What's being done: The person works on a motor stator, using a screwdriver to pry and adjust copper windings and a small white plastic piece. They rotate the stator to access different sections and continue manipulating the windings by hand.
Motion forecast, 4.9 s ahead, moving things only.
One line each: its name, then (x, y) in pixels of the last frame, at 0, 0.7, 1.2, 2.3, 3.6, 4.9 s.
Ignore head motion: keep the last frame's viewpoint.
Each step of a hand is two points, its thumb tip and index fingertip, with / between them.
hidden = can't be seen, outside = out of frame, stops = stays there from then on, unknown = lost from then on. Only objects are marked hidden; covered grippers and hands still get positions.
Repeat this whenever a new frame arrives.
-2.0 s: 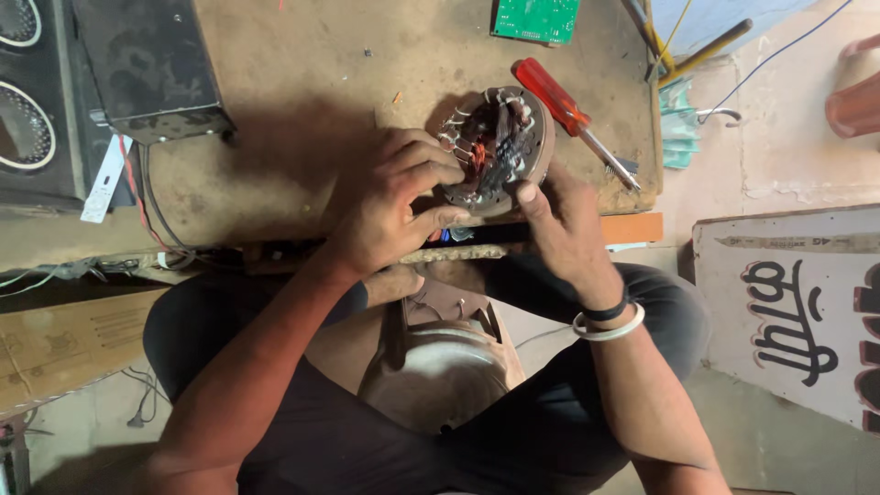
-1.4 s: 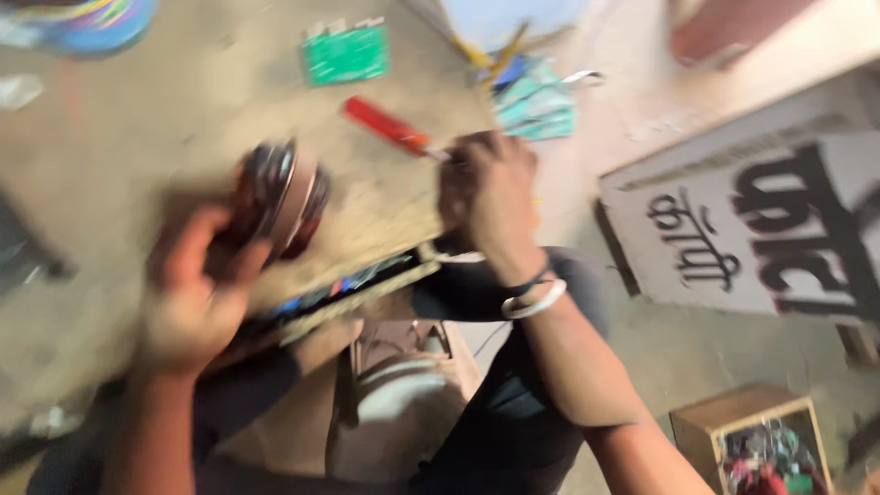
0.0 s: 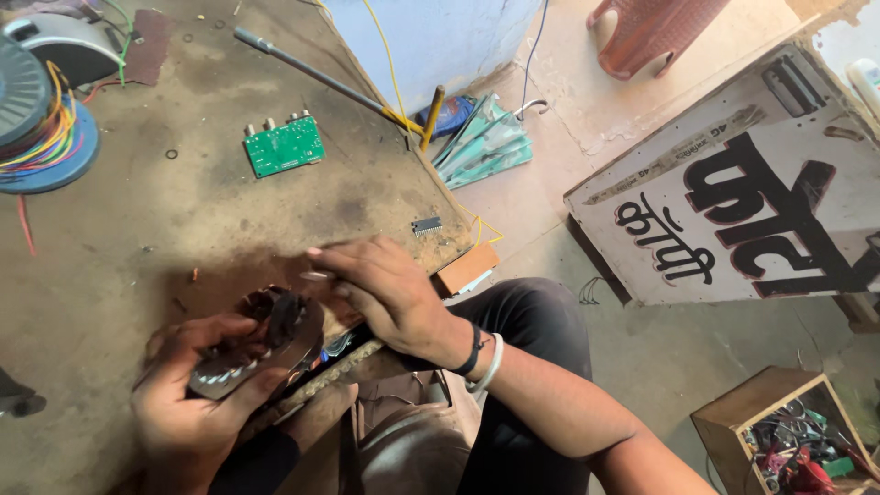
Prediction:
motor stator with copper windings: (259, 346) (231, 308) (224, 258) (142, 238) (130, 210) (117, 211)
red-handled screwdriver: (330, 278) (326, 247) (261, 233) (179, 212) (216, 159) (208, 179)
left hand: (281, 369)/(239, 327) (275, 324)/(222, 303) (258, 270)/(211, 240) (140, 231)/(133, 227) (93, 202)/(120, 206) (104, 199)/(108, 212)
right hand: (350, 287)/(319, 255) (332, 258)/(316, 234) (283, 234)/(266, 217) (196, 215)/(172, 210) (216, 145)/(203, 144) (212, 163)/(209, 181)

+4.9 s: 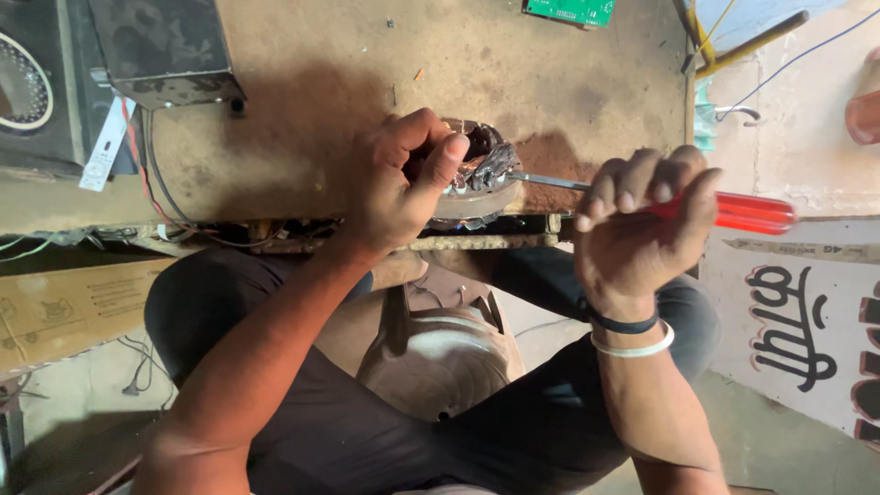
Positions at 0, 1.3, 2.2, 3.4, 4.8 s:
motor stator with copper windings: (465, 172) (503, 152) (517, 165) (531, 150) (522, 127)
red-handled screwdriver: (660, 202) (653, 215) (590, 283) (587, 272) (594, 213)
left hand: (465, 140)/(444, 160) (520, 162)/(496, 162) (539, 176)/(499, 195) (526, 156)/(507, 165) (509, 136)/(506, 137)
right hand: (727, 189)/(664, 210) (649, 200)/(627, 211) (577, 283)/(573, 267) (566, 277)/(572, 258) (542, 180)/(561, 190)

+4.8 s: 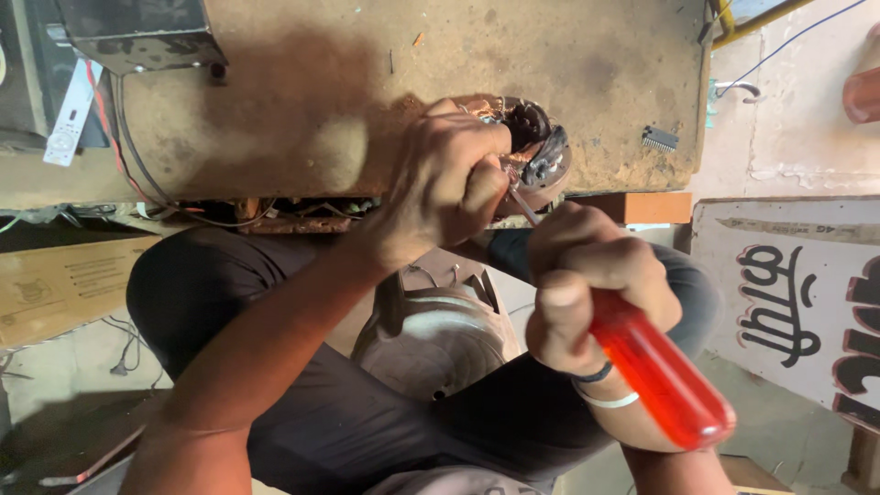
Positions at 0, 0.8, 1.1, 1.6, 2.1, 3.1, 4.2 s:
motor stator with copper windings: (512, 154) (495, 163) (489, 160) (486, 127) (481, 134) (423, 65) (425, 63)
red-handled screwdriver: (605, 311) (506, 331) (514, 357) (610, 327) (497, 248) (473, 193) (475, 152)
left hand: (496, 165)/(492, 164) (481, 166)/(488, 167) (473, 165)/(481, 162) (467, 130)/(467, 135) (462, 151)/(454, 154) (442, 104)/(425, 108) (451, 128)/outside
right hand: (537, 264)/(561, 267) (432, 345)/(470, 315) (444, 325)/(479, 315) (610, 357)/(612, 336) (456, 255)/(481, 248) (431, 274)/(456, 174) (473, 189)/(491, 165)

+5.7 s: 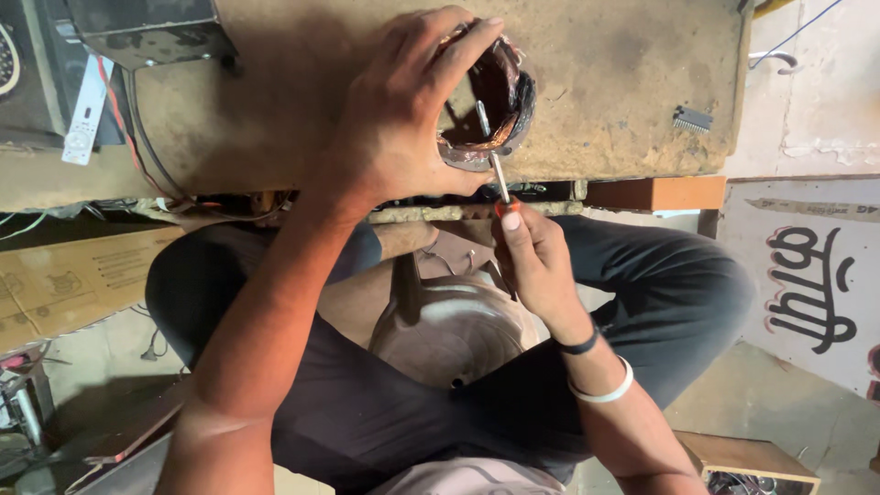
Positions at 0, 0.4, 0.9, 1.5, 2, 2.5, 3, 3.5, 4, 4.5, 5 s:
motor stator with copper windings: (473, 94) (497, 99) (504, 93) (513, 94) (510, 97) (505, 99) (509, 105) (505, 109) (473, 97) (465, 95) (472, 94)
red-handled screwdriver: (505, 199) (547, 214) (565, 218) (563, 219) (556, 219) (635, 178) (626, 181) (637, 182) (736, 249) (712, 309) (569, 214)
left hand: (480, 167)/(496, 23) (513, 170)/(516, 47) (530, 156)/(497, 115) (539, 136)/(531, 115) (543, 127)/(528, 113) (545, 156)/(529, 98) (538, 122)/(517, 129) (510, 119)/(484, 111) (527, 171)/(513, 122) (519, 165)/(509, 117) (517, 175)/(516, 111)
right hand: (507, 211)/(498, 235) (548, 229)/(550, 241) (569, 234)/(567, 236) (558, 231)/(568, 244) (555, 232)/(556, 246) (645, 188)/(607, 202) (637, 192)/(598, 206) (647, 199)/(602, 199) (699, 236)/(741, 201) (631, 267)/(693, 235) (536, 202)/(570, 185)

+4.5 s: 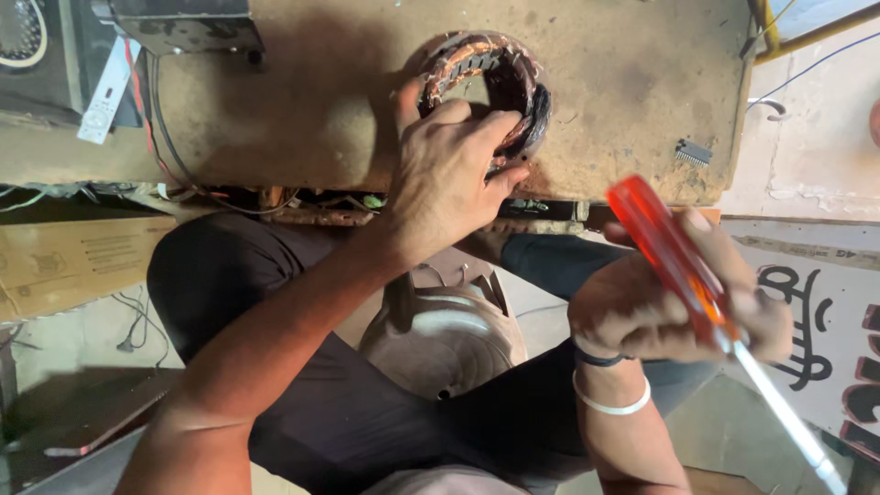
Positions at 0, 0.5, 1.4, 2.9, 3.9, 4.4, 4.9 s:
motor stator with copper windings: (478, 99) (486, 99) (479, 121) (483, 125) (521, 170) (520, 176) (496, 139)
red-handled screwdriver: (718, 325) (575, 225) (701, 221) (654, 219) (723, 211) (650, 221) (651, 219)
left hand: (527, 174)/(521, 125) (523, 183)/(528, 120) (520, 199)/(522, 158) (491, 163)/(486, 125) (517, 239)/(528, 187) (512, 166)/(534, 161) (477, 136)/(502, 118)
right hand: (639, 278)/(702, 250) (542, 210)/(578, 196) (690, 205)/(696, 186) (634, 210)/(640, 191) (760, 213)/(728, 185) (655, 216)/(639, 198) (645, 217)/(632, 198)

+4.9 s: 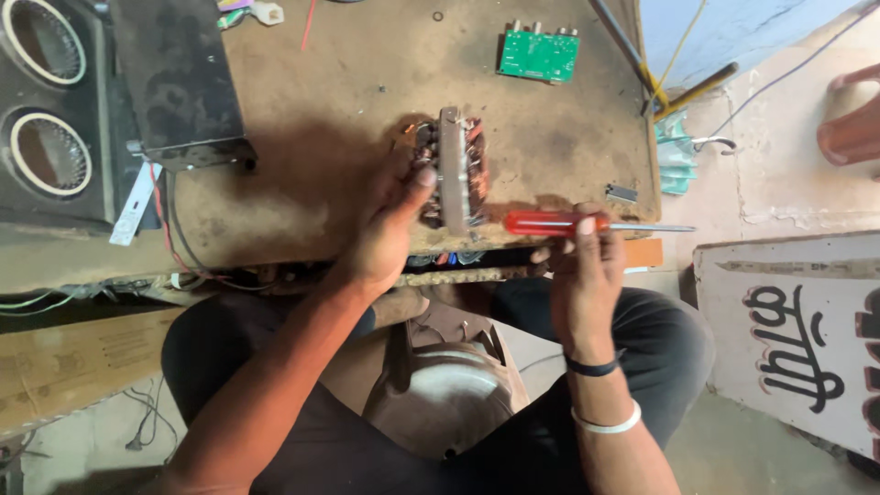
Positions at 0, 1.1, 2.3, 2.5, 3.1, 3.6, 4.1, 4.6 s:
motor stator with copper windings: (448, 172) (482, 196) (467, 186) (445, 188) (430, 177) (424, 177) (431, 183) (441, 184)
red-handled screwdriver: (594, 224) (623, 197) (599, 189) (555, 202) (520, 206) (555, 202) (631, 203) (580, 215)
left hand: (431, 170)/(452, 156) (475, 213)/(485, 175) (447, 194)/(472, 168) (449, 195)/(459, 149) (433, 188)/(445, 143) (428, 188)/(432, 144) (441, 195)/(438, 151) (455, 204)/(449, 158)
right hand: (587, 222)/(577, 210) (617, 205)/(606, 191) (618, 217)/(608, 163) (563, 266)/(559, 170) (530, 228)/(505, 237) (558, 221)/(547, 241) (603, 232)/(572, 252) (566, 240)/(538, 253)

